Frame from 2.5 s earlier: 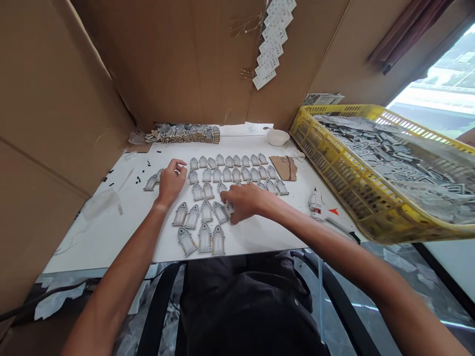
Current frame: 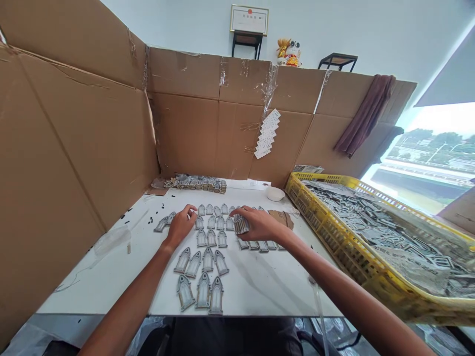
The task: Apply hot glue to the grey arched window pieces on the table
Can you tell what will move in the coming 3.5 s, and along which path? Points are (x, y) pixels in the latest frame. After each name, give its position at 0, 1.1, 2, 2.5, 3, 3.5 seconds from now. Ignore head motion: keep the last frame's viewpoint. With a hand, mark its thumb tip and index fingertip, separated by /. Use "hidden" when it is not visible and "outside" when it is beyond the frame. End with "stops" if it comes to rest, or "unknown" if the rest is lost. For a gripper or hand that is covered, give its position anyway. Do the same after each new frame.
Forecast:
stack of grey arched window pieces: (240, 224) (246, 207) (239, 194) (225, 190) (229, 187) (229, 187)
right hand: (243, 236)/(231, 217) (242, 216)/(237, 203) (235, 196)/(236, 191) (224, 193)/(225, 190) (246, 197)/(245, 191) (287, 251)/(271, 232)

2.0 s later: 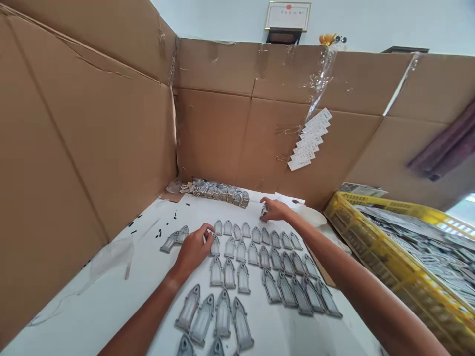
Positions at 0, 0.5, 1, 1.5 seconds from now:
stack of grey arched window pieces: (264, 210) (247, 201) (254, 200) (254, 200)
right hand: (259, 212)/(260, 205) (245, 206)/(246, 202) (275, 217)/(273, 209) (342, 316)/(310, 274)

